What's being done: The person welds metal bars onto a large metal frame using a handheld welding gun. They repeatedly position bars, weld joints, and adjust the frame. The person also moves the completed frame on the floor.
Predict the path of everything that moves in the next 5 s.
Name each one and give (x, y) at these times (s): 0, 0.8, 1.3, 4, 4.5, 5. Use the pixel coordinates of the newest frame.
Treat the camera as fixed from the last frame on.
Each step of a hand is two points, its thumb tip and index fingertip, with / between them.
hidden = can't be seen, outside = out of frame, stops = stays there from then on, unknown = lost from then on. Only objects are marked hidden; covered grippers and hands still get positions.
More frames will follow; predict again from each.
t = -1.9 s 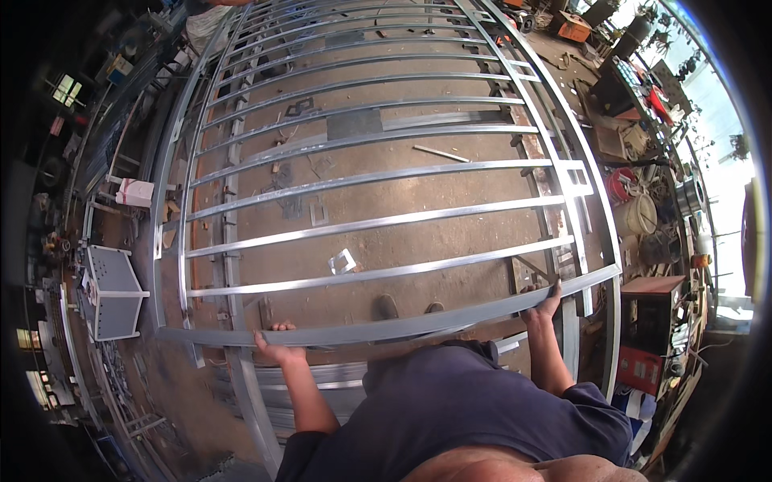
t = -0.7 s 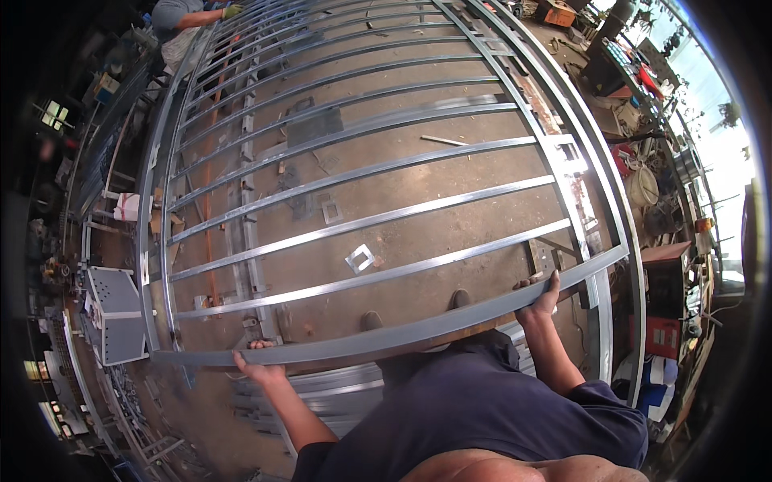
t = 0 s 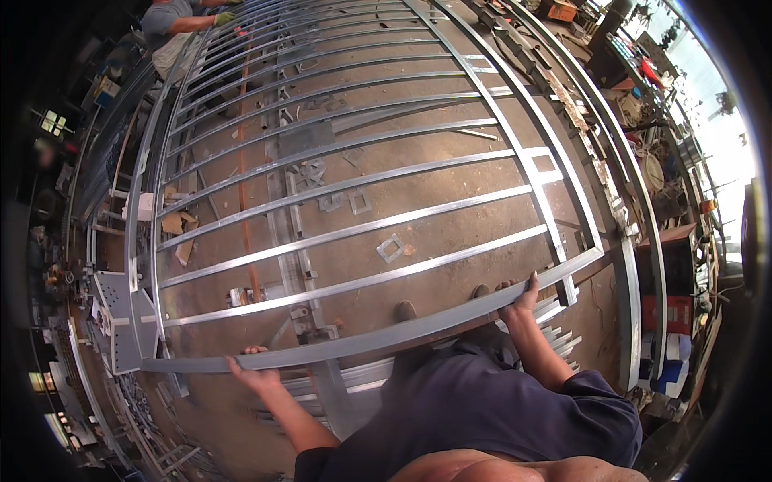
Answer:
large barred metal frame: (332, 139) (315, 148) (244, 142) outside (680, 45) (695, 64)
left hand: (229, 356)/(245, 353) (217, 373)/(229, 358) (157, 404)/(145, 365) unknown
right hand: (538, 272)/(517, 280) (542, 270)/(521, 278) (551, 259)/(531, 263) unknown

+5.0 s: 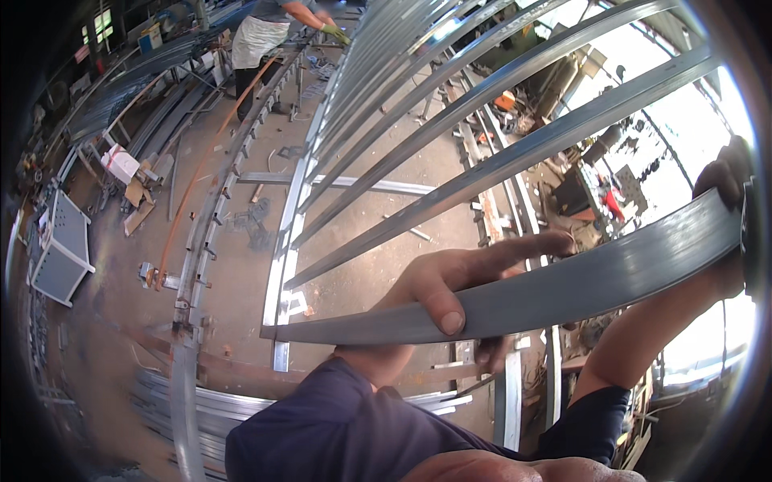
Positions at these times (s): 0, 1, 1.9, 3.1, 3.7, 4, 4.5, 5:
large barred metal frame: (446, 120) (436, 175) (377, 218) (372, 233) (379, 222) (390, 204) (414, 180) (433, 167)
left hand: (448, 330)/(559, 249) (531, 323)/(546, 312) (386, 341)/(413, 340) (364, 342)/(386, 351) (410, 375)/(410, 366) (396, 344)/(400, 320) (394, 331)/(392, 310) (388, 317)/(390, 292)

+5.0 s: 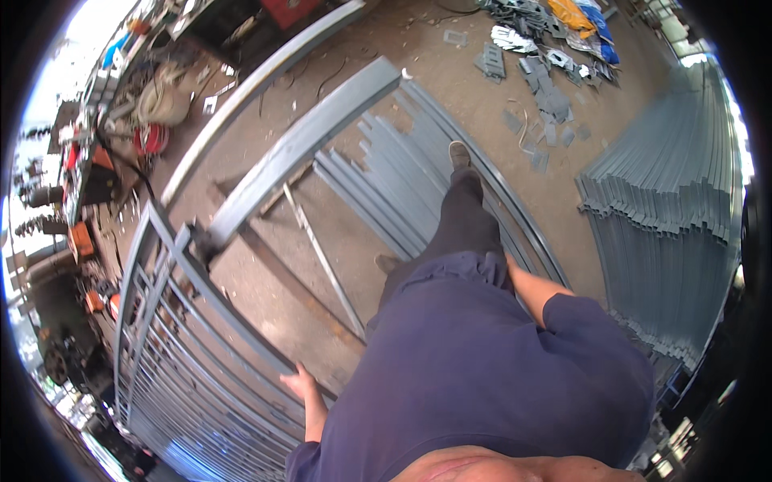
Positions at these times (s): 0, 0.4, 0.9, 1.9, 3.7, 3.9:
left hand: (298, 362)/(283, 372) (369, 252)/(363, 259) (470, 81)/(452, 78) outside (46, 125)/(49, 122) unknown
right hand: (483, 259)/(485, 261) (509, 213)/(506, 218) (527, 136)/(527, 143) outside (140, 108)/(146, 107) (123, 123)/(130, 121)

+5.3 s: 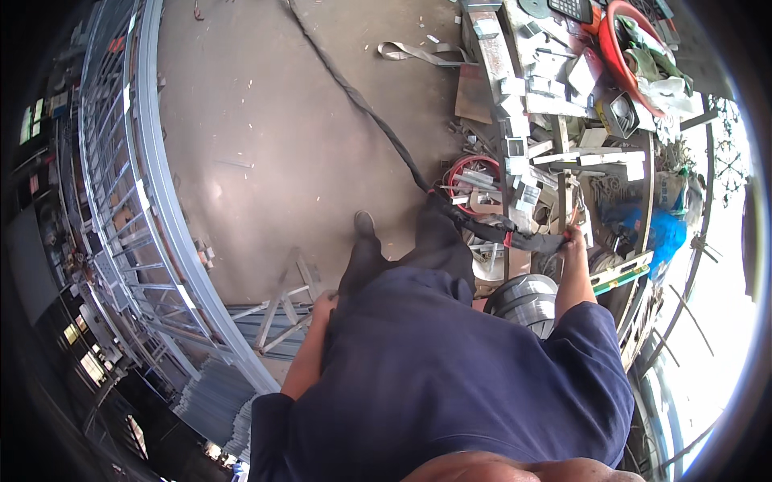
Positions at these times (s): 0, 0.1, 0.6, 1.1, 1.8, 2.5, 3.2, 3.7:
red welding gun with black cable: (579, 234) (592, 234) (605, 278) (273, 278) (271, 450) (281, 462) (260, 456) (209, 381)
left hand: (339, 297)/(336, 296) (346, 290)/(344, 288) (338, 258)/(336, 250) (291, 348)/(279, 320) (265, 454)/(259, 447) (277, 469)/(273, 465) (255, 459)/(251, 455) (211, 390)/(203, 378)
right hand: (567, 222)/(567, 225) (581, 223)/(583, 227) (587, 269)/(587, 268) (233, 340)/(225, 314) (286, 334)/(276, 333) (276, 379)/(272, 378) (287, 371)/(277, 368) (206, 414)/(198, 397)

